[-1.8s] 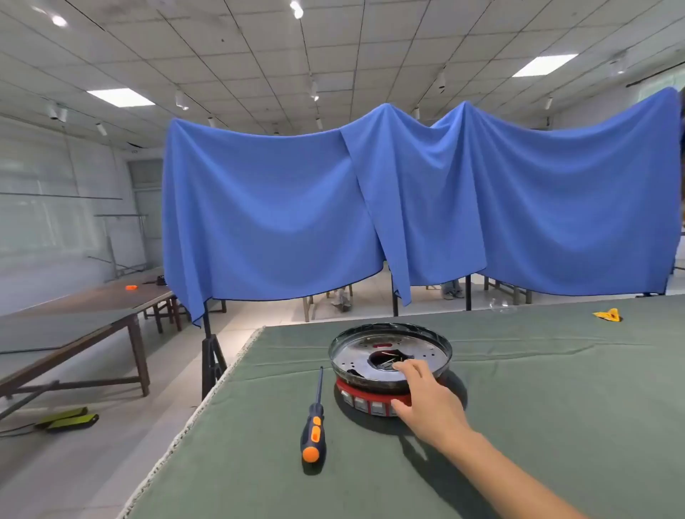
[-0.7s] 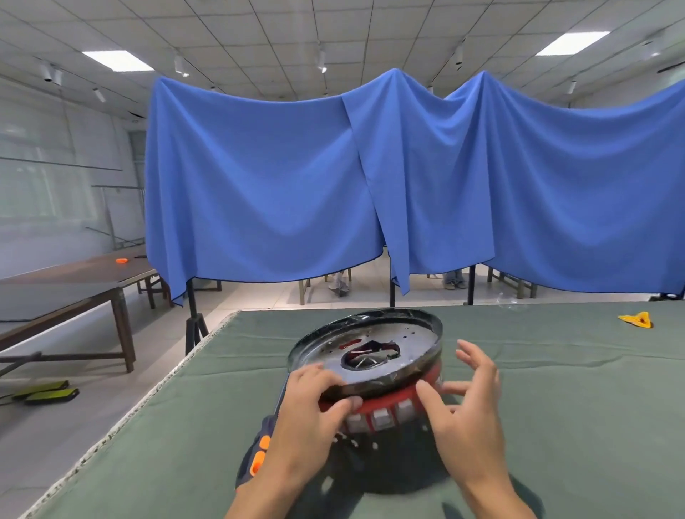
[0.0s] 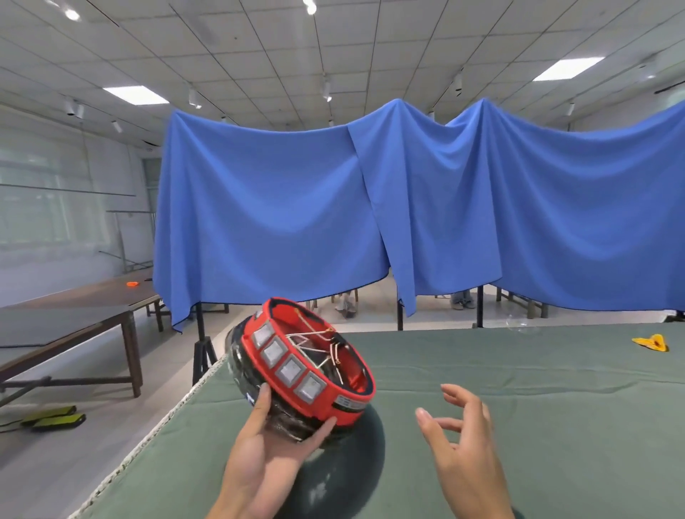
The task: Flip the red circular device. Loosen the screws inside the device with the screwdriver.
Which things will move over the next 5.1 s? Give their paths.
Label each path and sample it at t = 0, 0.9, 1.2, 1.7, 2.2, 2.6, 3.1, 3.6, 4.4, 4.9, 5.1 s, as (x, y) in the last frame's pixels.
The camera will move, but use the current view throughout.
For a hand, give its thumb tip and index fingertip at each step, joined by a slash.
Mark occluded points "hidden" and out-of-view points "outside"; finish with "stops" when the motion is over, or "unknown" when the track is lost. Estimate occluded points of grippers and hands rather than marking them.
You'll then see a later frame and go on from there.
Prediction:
red and black circular device: (302, 369) (356, 359) (389, 390) (395, 449) (390, 460) (390, 460) (392, 451) (401, 482) (365, 495) (377, 498) (374, 501)
black and orange screwdriver: (273, 469) (273, 469) (273, 469) (272, 461) (340, 413) (383, 460) (445, 443) (506, 362) (445, 337) (430, 322) (427, 323)
left hand: (273, 383)/(299, 371) (301, 396)/(338, 386) (319, 408)/(328, 428) (280, 450)/(266, 474) (368, 415)/(355, 408) (377, 422)/(385, 453) (352, 435)/(321, 412) (323, 431)/(350, 409) (345, 391)/(361, 385) (347, 402)/(353, 383) (347, 403)/(354, 380)
right hand: (413, 414)/(437, 390) (418, 401)/(415, 398) (457, 424)/(449, 433) (464, 411)/(471, 421) (405, 397)/(402, 380) (379, 448)/(381, 422) (426, 397)/(417, 401) (476, 338)/(471, 345) (438, 326)/(439, 351) (414, 318)/(423, 340) (412, 327)/(408, 349)

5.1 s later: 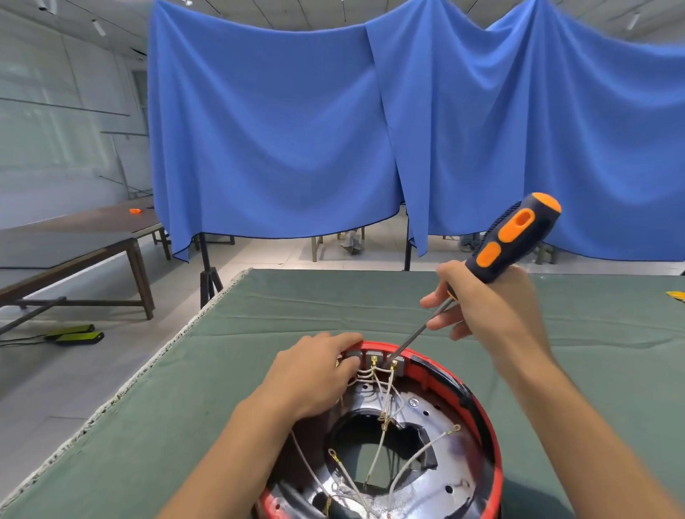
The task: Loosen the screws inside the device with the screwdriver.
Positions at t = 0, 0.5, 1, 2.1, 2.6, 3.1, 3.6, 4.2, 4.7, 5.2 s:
black and orange screwdriver: (482, 268) (515, 273) (528, 273) (555, 277) (552, 285) (523, 283) (541, 276) (563, 284) (499, 260) (504, 262)
left hand: (356, 348)/(365, 324) (371, 362)/(379, 320) (375, 368)/(380, 321) (381, 344)/(394, 333) (366, 346)/(396, 329) stops
right hand: (442, 270)/(435, 295) (471, 271)/(455, 303) (482, 272)/(462, 298) (515, 272)/(492, 298) (511, 275)/(488, 303) (482, 278)/(462, 305) (494, 273)/(471, 300) (521, 279)/(517, 297) (461, 245)/(469, 257) (436, 215)/(448, 277)

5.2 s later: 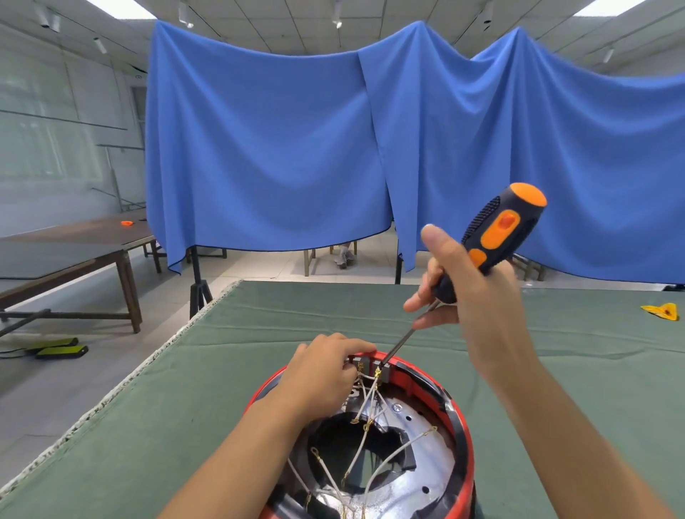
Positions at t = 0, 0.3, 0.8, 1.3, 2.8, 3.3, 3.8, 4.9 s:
black and orange screwdriver: (468, 268) (462, 279) (467, 285) (498, 285) (518, 267) (525, 273) (524, 272) (526, 300)
right hand: (409, 226)/(421, 282) (429, 251)/(432, 260) (425, 251)/(433, 302) (458, 272)/(460, 299) (496, 250)/(510, 270) (501, 254)/(515, 275) (495, 253)/(513, 277) (504, 277)/(523, 295)

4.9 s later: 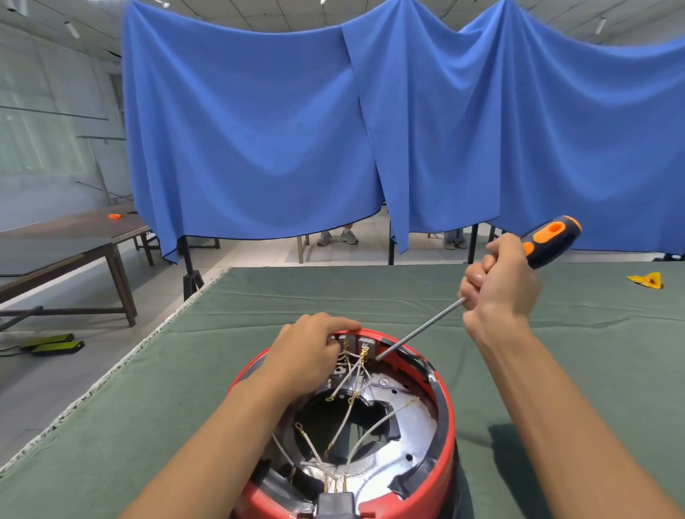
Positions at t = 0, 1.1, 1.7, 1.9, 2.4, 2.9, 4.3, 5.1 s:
red and black circular device: (345, 428) (347, 423) (350, 425) (350, 426) (347, 426) (352, 423) stops
black and orange screwdriver: (505, 270) (478, 257) (487, 258) (484, 257) (475, 247) (444, 221) (403, 193) (419, 221)
left hand: (329, 338)/(361, 321) (323, 329)/(342, 316) (318, 336)/(336, 316) stops
right hand: (484, 248)/(502, 265) (453, 235)/(460, 267) (467, 240)/(475, 261) (467, 241)/(474, 259) (453, 227)/(465, 249) (422, 204)/(441, 225) (385, 188)/(393, 196) (394, 206)/(422, 224)

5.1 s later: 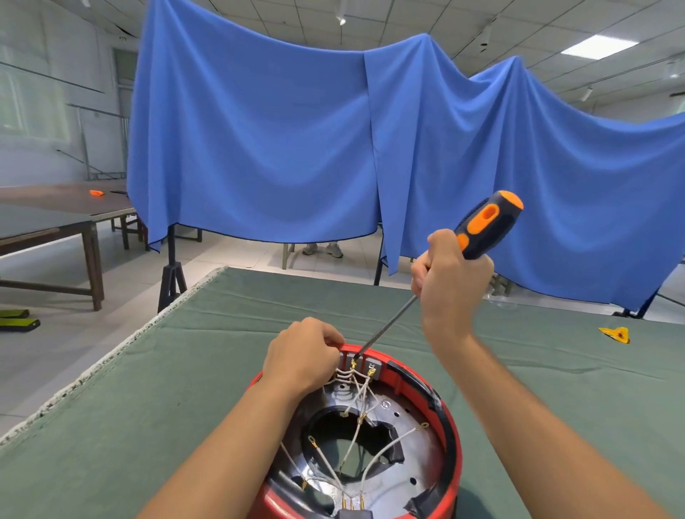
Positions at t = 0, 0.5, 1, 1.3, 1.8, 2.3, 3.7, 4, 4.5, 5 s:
red and black circular device: (354, 441) (357, 440) (360, 436) (357, 437) (360, 439) (357, 439) (357, 439) (355, 441) (352, 450) (357, 461)
black and orange screwdriver: (451, 259) (385, 219) (396, 235) (432, 240) (422, 236) (429, 237) (428, 272) (442, 275) (481, 272) (488, 274)
left hand: (326, 352)/(346, 338) (327, 352)/(345, 337) (325, 352)/(345, 337) (327, 351)/(344, 337) (325, 348)/(346, 337) (326, 349)/(345, 336) (325, 349)/(344, 337) (326, 349)/(344, 335) (329, 356)/(347, 341) (341, 360)/(365, 342)
right hand: (429, 242)/(453, 262) (370, 209)/(375, 218) (380, 225)/(385, 228) (415, 224)/(434, 239) (409, 226)/(412, 230) (412, 224)/(424, 232) (413, 264)/(418, 263) (422, 261)/(432, 269) (463, 249)/(465, 270) (464, 252)/(471, 277)

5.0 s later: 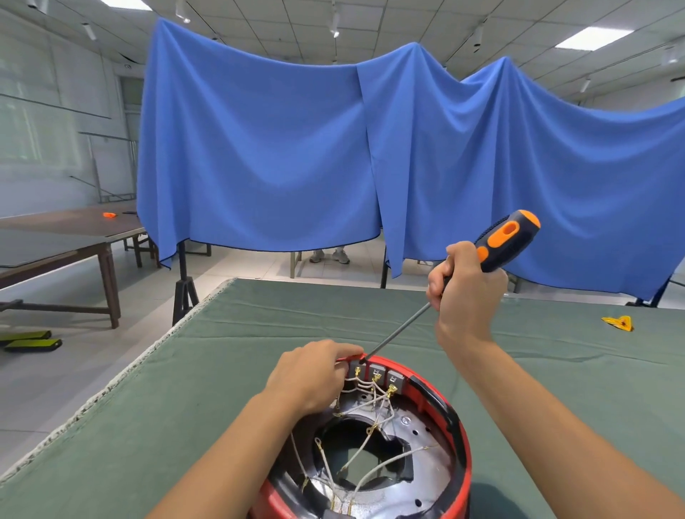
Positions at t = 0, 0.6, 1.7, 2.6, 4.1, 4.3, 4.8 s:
black and orange screwdriver: (468, 270) (419, 254) (428, 255) (427, 254) (413, 285) (435, 264) (450, 258)
left hand: (344, 358)/(365, 341) (336, 350)/(349, 350) (337, 351)/(350, 348) (336, 351)/(350, 345) (334, 349)/(344, 347) (332, 349)/(343, 347) (327, 357)/(338, 350)
right hand: (446, 251)/(453, 274) (397, 239)/(415, 255) (404, 243)/(423, 262) (410, 246)/(421, 249) (399, 281)/(408, 281) (416, 259)/(429, 259) (432, 240)/(438, 257)

